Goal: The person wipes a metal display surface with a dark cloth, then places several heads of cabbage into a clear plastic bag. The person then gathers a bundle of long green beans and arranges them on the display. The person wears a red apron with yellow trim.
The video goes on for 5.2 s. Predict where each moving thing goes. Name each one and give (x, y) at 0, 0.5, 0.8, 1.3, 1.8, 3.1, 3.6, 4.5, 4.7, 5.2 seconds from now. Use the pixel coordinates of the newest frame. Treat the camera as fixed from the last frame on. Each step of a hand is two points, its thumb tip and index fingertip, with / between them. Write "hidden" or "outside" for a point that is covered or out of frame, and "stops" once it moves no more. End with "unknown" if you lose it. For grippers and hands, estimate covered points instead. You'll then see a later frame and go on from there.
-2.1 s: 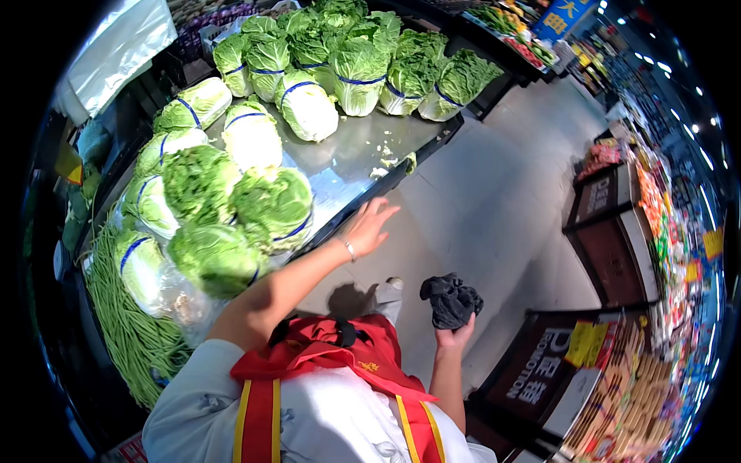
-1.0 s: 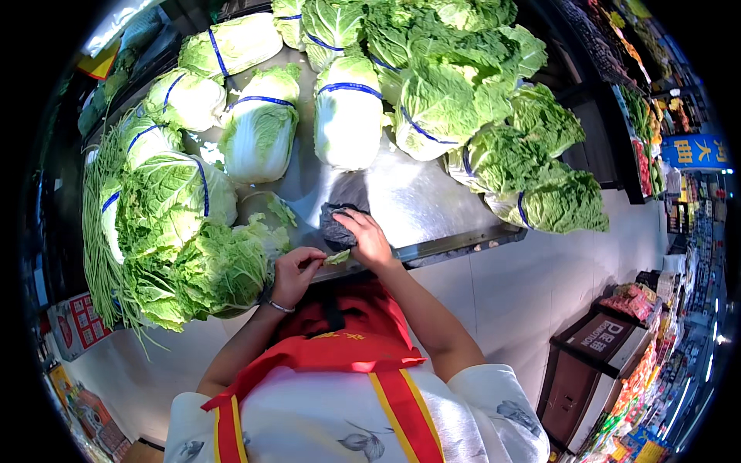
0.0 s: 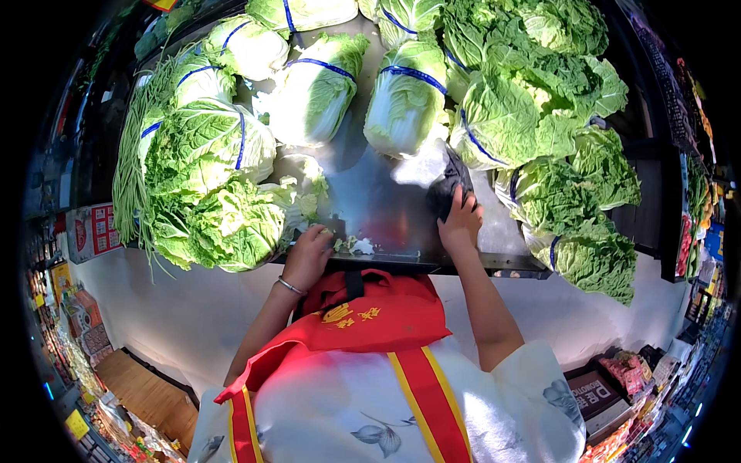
dark cloth: (450, 185) (436, 213) (484, 225) (340, 211) (337, 222) stops
small banded napa cabbage: (240, 225) (240, 225) (240, 225) (240, 225) (249, 220) (504, 252) stops
pale banded napa cabbage: (406, 100) (406, 100) (406, 100) (406, 100) (406, 100) (406, 100) (406, 100) (403, 103) (383, 132) (446, 203)
left hand: (328, 250)/(330, 237) (325, 263)/(326, 243) (326, 278)/(332, 258) (168, 253)/(168, 232) (254, 260)/(216, 215) (482, 279)/(509, 222) (362, 183)/(354, 148) (389, 122)/(373, 103) (361, 178)/(352, 121) (398, 215)/(436, 151)
right hand: (442, 217)/(463, 188) (454, 234)/(447, 200) (488, 255)/(489, 227) (347, 246)/(351, 196) (277, 259)/(286, 201) (497, 283)/(529, 256) (496, 296)/(502, 289) (406, 135)/(426, 133) (381, 185)/(417, 159) (418, 240)/(443, 229)

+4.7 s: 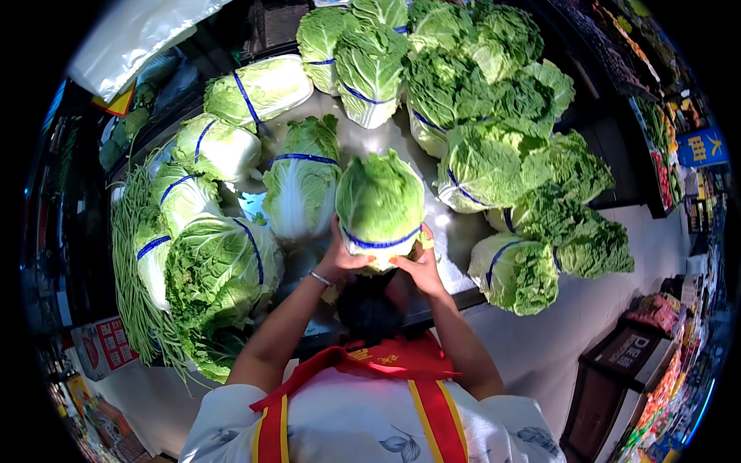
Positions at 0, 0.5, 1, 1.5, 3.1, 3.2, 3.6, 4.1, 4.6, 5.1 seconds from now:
dark cloth: (368, 307) (368, 307) (368, 307) (362, 302) (362, 283) (362, 283) (362, 283) (352, 282) (398, 196) (367, 158)
pale banded napa cabbage: (380, 211) (453, 255) (459, 260) (441, 236) (454, 286) (455, 284) (452, 286) stops
left hand: (373, 258)/(345, 206) (415, 279)/(431, 214) (422, 289)/(436, 220) (362, 284)/(359, 254) (431, 320)/(430, 257) (430, 318)/(428, 254) (415, 293)/(416, 244) (321, 323)/(314, 293) (303, 347)/(290, 316) (303, 350)/(302, 325)
right hand: (391, 259)/(413, 223) (435, 291)/(453, 274) (443, 293)/(461, 275) (373, 312)/(391, 279) (434, 328)/(486, 302) (433, 330)/(488, 304) (437, 331)/(463, 317) (358, 297)/(362, 269) (382, 191)/(418, 178) (367, 177)/(367, 158)

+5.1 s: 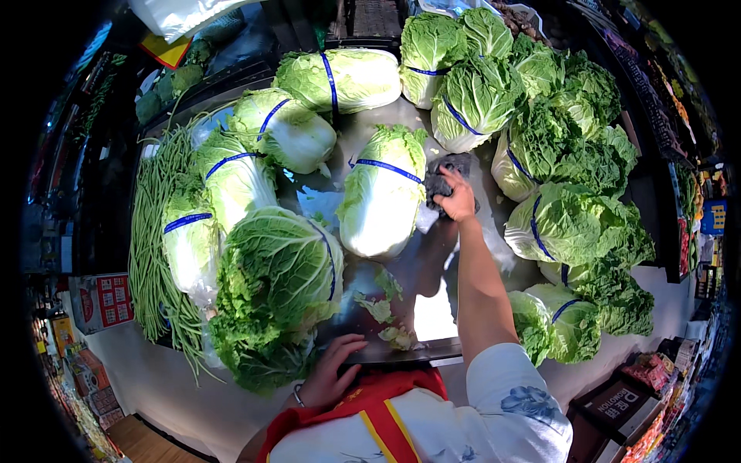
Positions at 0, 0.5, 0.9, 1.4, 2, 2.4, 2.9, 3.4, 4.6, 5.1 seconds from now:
dark cloth: (443, 181) (361, 299) (363, 313) (363, 313) (363, 313) (363, 313) (352, 310) (426, 209) (359, 138) (361, 213)
white-stemmed banded napa cabbage: (383, 191) (383, 191) (379, 188) (400, 194) (505, 252) (509, 258) (503, 254) stops
left hand: (357, 370)/(365, 345) (327, 305)/(347, 261) (371, 155)/(340, 140) (380, 206)/(380, 160) (472, 250)/(521, 216) (462, 252)/(515, 213) (314, 331)/(334, 272) (293, 327)/(301, 278) (287, 333)/(297, 283) (277, 330)/(285, 284)
right hand: (437, 198)/(440, 179) (360, 318)/(357, 294) (389, 224)/(412, 216) (369, 242)/(422, 222) (448, 261)/(472, 266) (445, 287)/(463, 281) (360, 338)/(359, 302) (413, 224)/(442, 217) (365, 157)/(359, 141) (391, 219)/(383, 202)

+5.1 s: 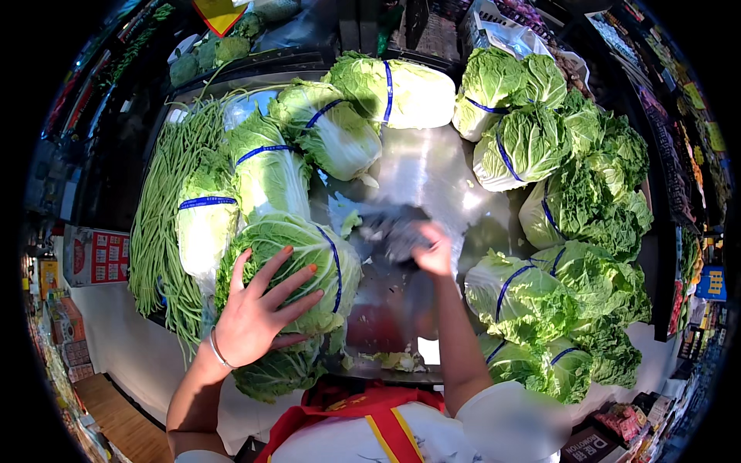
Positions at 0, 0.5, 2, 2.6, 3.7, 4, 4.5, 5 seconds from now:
dark cloth: (394, 233) (385, 246) (366, 337) stops
large banded napa cabbage: (292, 275) (292, 275) (410, 239) (499, 210) (487, 193) stops
leafy green napa cabbage: (284, 366) (284, 366) (284, 366) (284, 366) (269, 350) (306, 360) (470, 336) (464, 330)
left hand: (298, 340)/(319, 298) (299, 337)/(319, 295) (409, 193)/(399, 175) (532, 163)/(520, 156) (240, 345)/(252, 323) (257, 343)/(271, 314) (451, 294)/(460, 282) (377, 287)/(386, 272)
right hand: (420, 244)/(416, 226) (403, 258)/(402, 235) (398, 303)/(457, 257) (470, 238)/(504, 248) (304, 383)/(306, 319) (311, 393)/(340, 324) (425, 353)/(473, 335) (377, 366)/(382, 347)

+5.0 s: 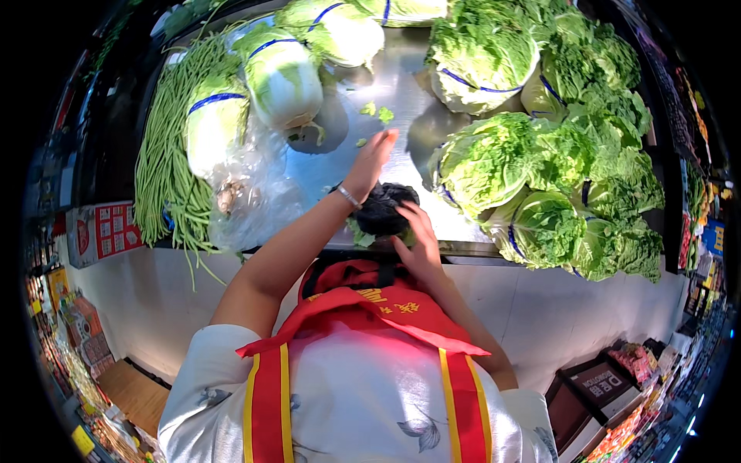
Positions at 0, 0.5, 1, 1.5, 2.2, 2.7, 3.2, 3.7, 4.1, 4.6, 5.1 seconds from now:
dark cloth: (384, 208) (423, 202) (383, 208) (400, 179) (366, 96) (312, 203) (320, 201) stops
long banded napa cabbage: (281, 76) (281, 76) (281, 76) (281, 76) (281, 76) (281, 76) (278, 74) (348, 88) (439, 114) (437, 100) (422, 103)
cabbage leaf scraps: (417, 237) (417, 237) (356, 229) (315, 225) (315, 225) (315, 225) (315, 225) (315, 225) (315, 225) hidden hidden
left hand: (390, 140)/(397, 134) (314, 226)/(315, 213) (299, 242)/(302, 229) (267, 234)/(273, 220) (249, 206)/(253, 190) (235, 121)/(238, 113) (261, 79)/(263, 87) (319, 163)/(307, 108) (382, 139)/(414, 79) (384, 133)/(411, 80) (297, 45)/(307, 58)
right hand: (397, 238)/(401, 211) (446, 243)/(447, 218) (385, 232)/(398, 211) (388, 211)/(414, 191) (363, 114)/(368, 87) (325, 202)/(317, 179) (291, 80)/(311, 74) (326, 157)/(377, 123) (385, 156)/(426, 160) (394, 161)/(424, 172) (348, 23)/(384, 19)

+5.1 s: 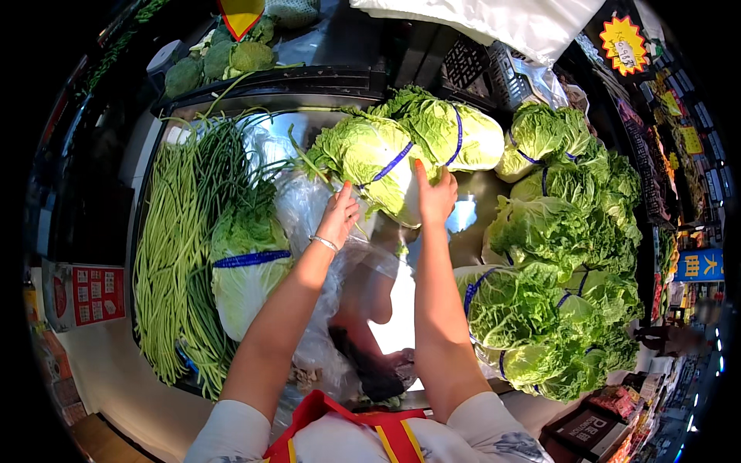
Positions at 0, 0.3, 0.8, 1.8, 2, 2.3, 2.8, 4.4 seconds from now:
dark cloth: (375, 366) (375, 366) (375, 366) (375, 366) (375, 366) (375, 366) (375, 366) (352, 323)
plump banded napa cabbage: (373, 163) (367, 174) (432, 180) (477, 202) stops
small bunch of long green beans: (308, 162) (308, 162) (308, 162) (321, 172) (327, 192) (297, 218) (212, 214) (212, 214)
clear plastic bag: (310, 226) (310, 226) (310, 226) (310, 226) (310, 226) (310, 226) (283, 276) (247, 268)
left hand: (344, 184)/(342, 190) (326, 181)/(348, 177) (407, 217)/(400, 188) (336, 177)/(346, 157) (308, 199)/(325, 189) (273, 222)/(280, 206) (295, 278)/(330, 272) (204, 322)/(200, 320)
right hand: (408, 171)/(441, 167) (371, 213)/(419, 192) (403, 238)/(462, 241) (386, 257)/(410, 239) (389, 269)/(395, 253) (362, 287)/(361, 283) (243, 383)/(232, 363) (363, 336)/(366, 305)

